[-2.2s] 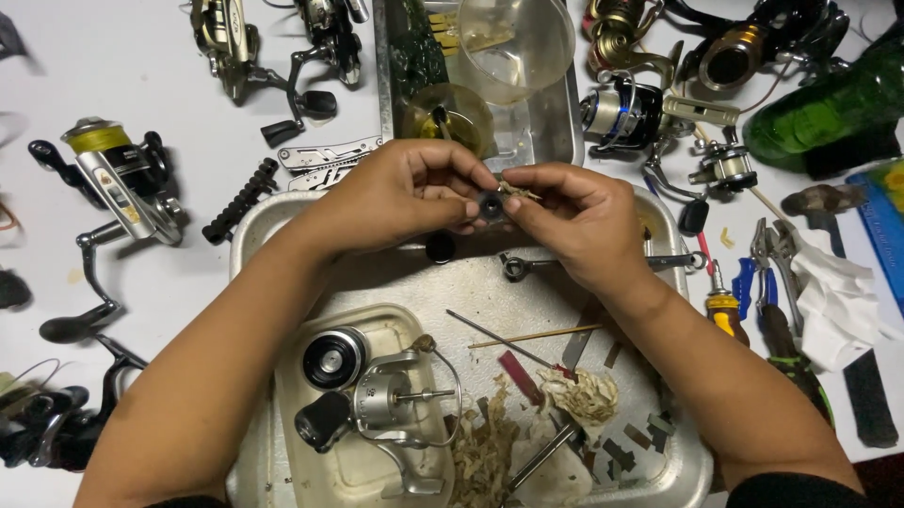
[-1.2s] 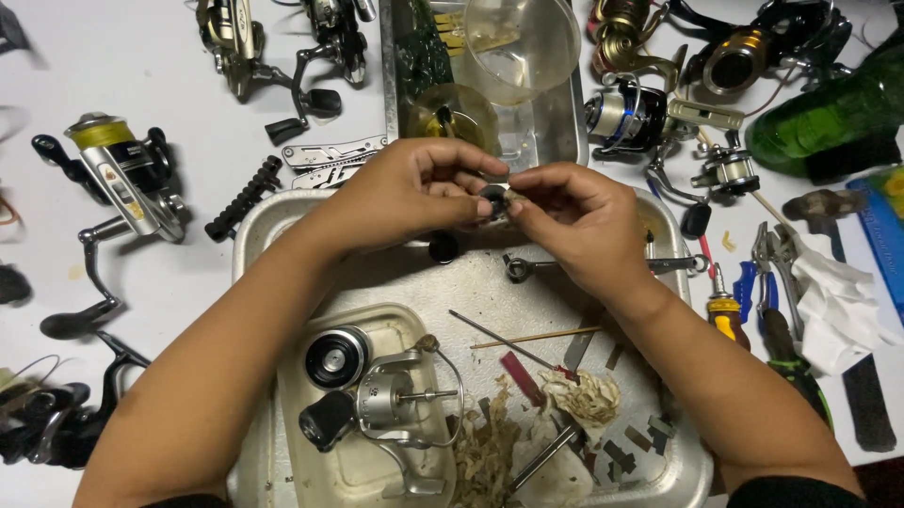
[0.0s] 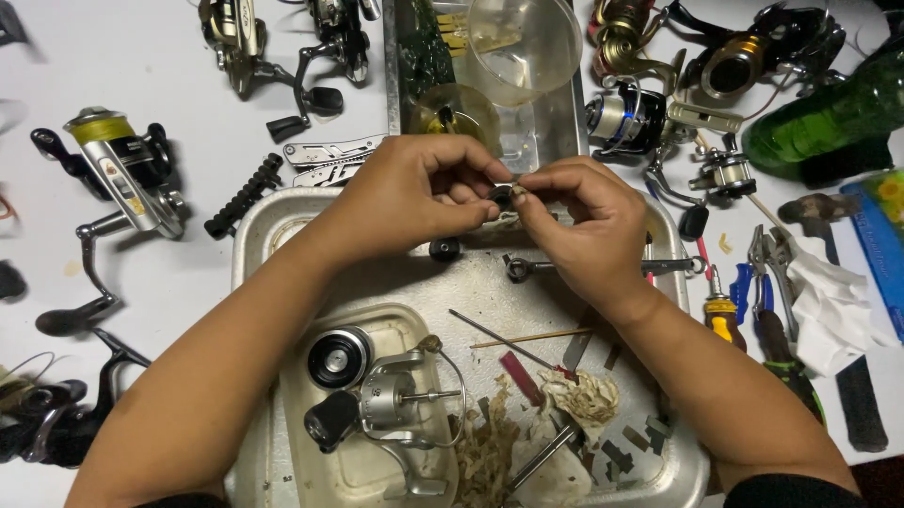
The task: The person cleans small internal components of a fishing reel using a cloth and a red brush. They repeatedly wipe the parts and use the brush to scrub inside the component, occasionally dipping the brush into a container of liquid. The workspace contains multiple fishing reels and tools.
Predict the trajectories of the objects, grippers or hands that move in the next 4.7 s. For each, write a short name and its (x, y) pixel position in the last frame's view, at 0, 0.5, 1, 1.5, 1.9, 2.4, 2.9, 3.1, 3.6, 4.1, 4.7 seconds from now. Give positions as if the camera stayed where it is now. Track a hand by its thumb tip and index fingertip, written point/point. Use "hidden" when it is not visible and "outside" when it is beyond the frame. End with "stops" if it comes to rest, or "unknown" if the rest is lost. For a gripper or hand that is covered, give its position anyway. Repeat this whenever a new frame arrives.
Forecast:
small stained scrap of cloth: (518, 193) (508, 190) (502, 204) (499, 209) (512, 199) (511, 198) (517, 202) (512, 197) (508, 201) (502, 216) (514, 193)
left hand: (492, 216)/(503, 179) (491, 211)/(496, 176) (485, 221)/(499, 138) (477, 214)/(500, 136) (489, 211)/(503, 141) (494, 213)/(504, 183) (486, 208)/(494, 172) (488, 220)/(500, 189) (490, 211)/(499, 186) (483, 203)/(487, 167) (491, 229)/(506, 176)
right hand: (521, 191)/(524, 179) (513, 190)/(515, 177) (511, 195)/(500, 189) (510, 206)/(500, 202) (520, 199)/(525, 189) (513, 196)/(514, 186) (524, 197)/(527, 191) (517, 194)/(523, 188) (514, 201)/(514, 200) (506, 211)/(508, 212) (521, 195)/(527, 191)

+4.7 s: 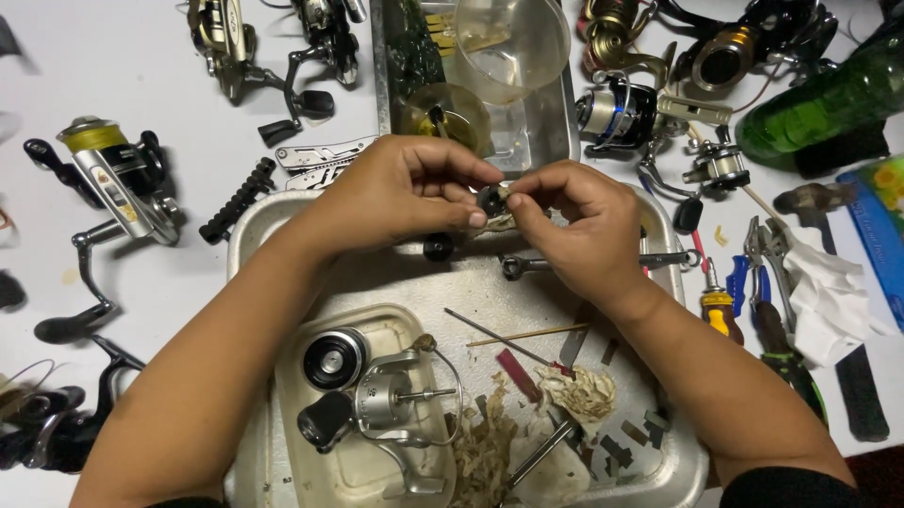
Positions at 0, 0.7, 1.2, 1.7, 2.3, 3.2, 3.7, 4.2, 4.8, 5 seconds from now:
small round black and silver reel part: (492, 200) (489, 200) (482, 205) (478, 206) (481, 204) (481, 185) (485, 201) (489, 204) stops
small stained scrap of cloth: (504, 190) (501, 198) (493, 210) (488, 202) (490, 208) (509, 188) hidden hidden hidden hidden
left hand: (481, 227)/(495, 174) (480, 200)/(493, 174) (471, 205)/(485, 161) (466, 208)/(485, 162) (468, 206)/(490, 148) (474, 187)/(491, 159) (483, 203)/(504, 181) (486, 200)/(497, 200) (482, 223)/(497, 197) (484, 223)/(499, 195)
right hand: (511, 192)/(517, 189) (507, 194)/(507, 194) (499, 208)/(501, 209) (497, 196)/(495, 195) (497, 207)/(498, 209) (518, 188)/(511, 170) (498, 207)/(497, 204) (500, 212)/(501, 214) (506, 211)/(507, 208) (505, 211)/(507, 208)

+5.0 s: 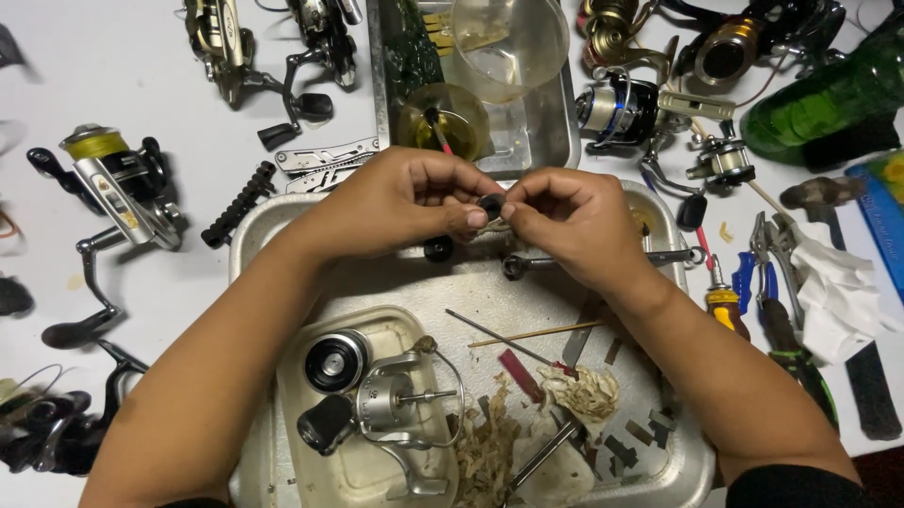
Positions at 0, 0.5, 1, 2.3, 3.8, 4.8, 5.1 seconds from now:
small round black and silver reel part: (492, 206) (479, 194) (478, 191) (474, 194) (474, 192) (473, 186) (464, 171)
small stained scrap of cloth: hidden (515, 199) (496, 205) (485, 197) (488, 185) (495, 181) (518, 154)
left hand: (481, 223)/(496, 195) (476, 204)/(485, 184) (471, 195)/(485, 169) (466, 198)/(477, 186) (470, 193)/(474, 172) (469, 187)/(479, 166) (460, 173)/(469, 151)
right hand: (503, 210)/(505, 208) (518, 197)/(526, 180) (499, 207)/(503, 188) (483, 190)/(477, 185) (492, 183)/(491, 169) (503, 180)/(500, 165) (551, 147)/(550, 133)

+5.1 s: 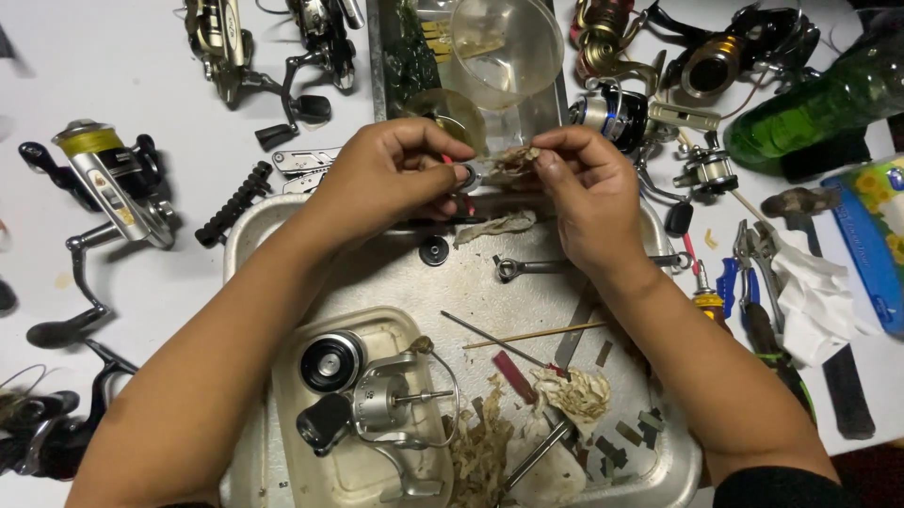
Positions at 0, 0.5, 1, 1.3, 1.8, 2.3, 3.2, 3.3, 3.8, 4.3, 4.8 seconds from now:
small round black and silver reel part: (465, 176) (470, 182) (466, 188) (467, 191) (466, 195) (466, 196) (466, 203) (470, 201) (469, 196) stops
small stained scrap of cloth: (516, 161) (504, 203) (484, 202) (481, 204) (472, 205) (471, 204) (478, 201) (485, 194) stops
left hand: (461, 178)/(470, 156) (465, 183)/(472, 163) (463, 183)/(470, 164) (465, 191)/(472, 169) (462, 192)/(471, 178) (464, 193)/(470, 178) (463, 203)/(472, 188) (464, 198)/(470, 182) (466, 195)/(473, 180) (465, 195)/(467, 176) (466, 193)/(464, 178)
right hand: (548, 155)/(547, 142) (517, 179)/(520, 166) (476, 196)/(476, 180) (483, 191)/(481, 184) (473, 209)/(471, 206) (479, 216)/(475, 216) (476, 216)/(475, 222) (481, 205)/(479, 207) (486, 207)/(481, 207) (482, 208)/(479, 200) (475, 201)/(478, 199)

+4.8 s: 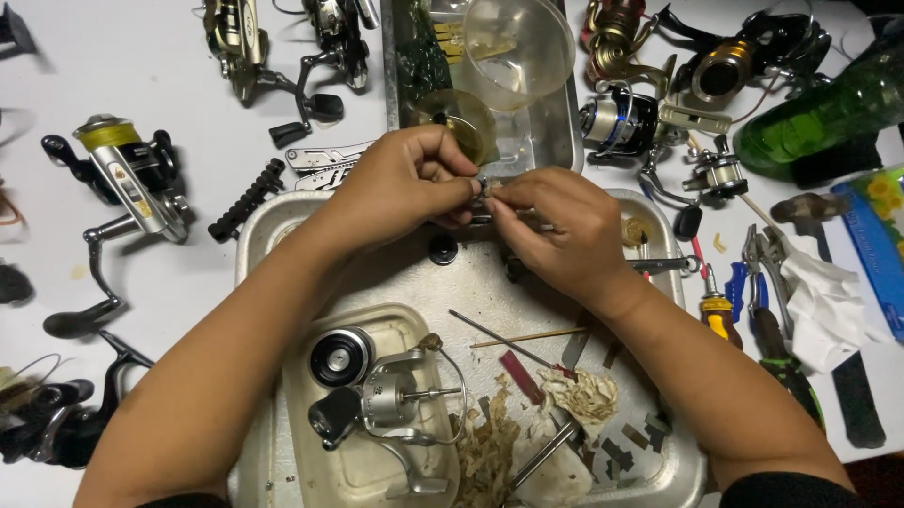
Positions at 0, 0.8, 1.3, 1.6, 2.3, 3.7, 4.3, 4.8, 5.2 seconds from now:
small round black and silver reel part: (479, 189) (483, 186) (487, 191) (488, 193) (489, 198) (483, 190) (485, 190) (484, 177) (495, 178)
small stained scrap of cloth: (493, 189) (494, 193) (500, 189) (502, 192) (502, 193) (499, 196) (482, 207) (503, 186) (513, 180)
left hand: (478, 191)/(475, 176) (477, 188)/(484, 169) (481, 191)/(490, 172) (480, 192)/(489, 175) (485, 194)/(491, 180) (481, 185)/(489, 171) (477, 188)/(484, 173) (476, 177)/(485, 162) (476, 181)/(492, 159)
right hand: (487, 198)/(490, 196) (488, 201)/(493, 200) (494, 196)/(496, 197) (499, 189)/(502, 188) (500, 189)/(503, 190) (498, 203)/(492, 193) (488, 212)/(485, 205) (511, 185)/(505, 178) (516, 186)/(511, 171)

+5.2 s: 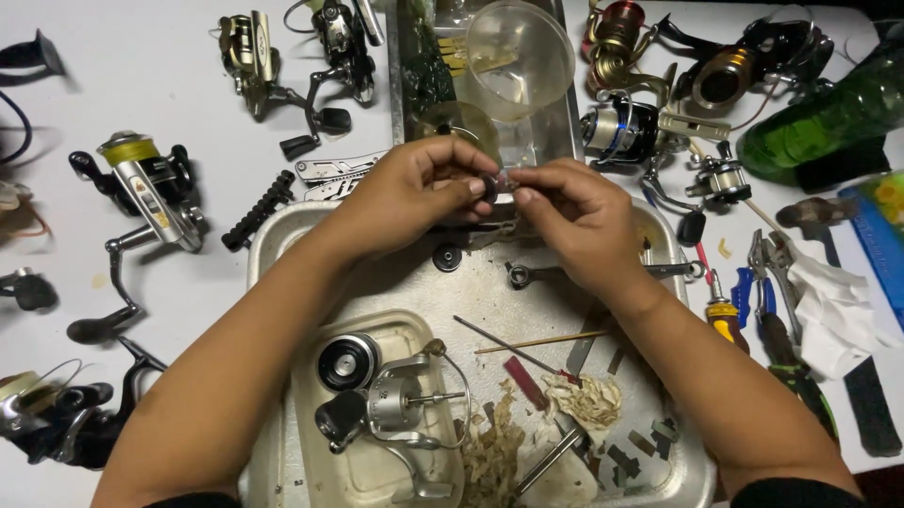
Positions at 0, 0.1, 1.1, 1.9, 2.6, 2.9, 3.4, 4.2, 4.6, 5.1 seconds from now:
small round black and silver reel part: (496, 185) (488, 188) (494, 188) (490, 180) (510, 230) (534, 241) (518, 235) (451, 228) (437, 230) (470, 232)
small stained scrap of cloth: (513, 186) (514, 186) (520, 185) (595, 233) (579, 316) stops
left hand: (477, 188)/(492, 167) (477, 187)/(497, 164) (481, 199)/(503, 143) (483, 189)/(502, 139) (503, 247)/(557, 191) (513, 259)/(593, 214) (513, 242)/(532, 213) (458, 203)/(471, 225) (461, 201)/(444, 238) (470, 233)/(481, 218)
right hand: (516, 193)/(511, 177) (504, 207)/(496, 194) (529, 187)/(524, 178) (607, 204)/(595, 199) (596, 279)/(576, 260) (552, 253)/(544, 248) (528, 242)/(525, 252) (659, 257)/(642, 232) (593, 420)/(589, 378) (601, 375)/(596, 359)

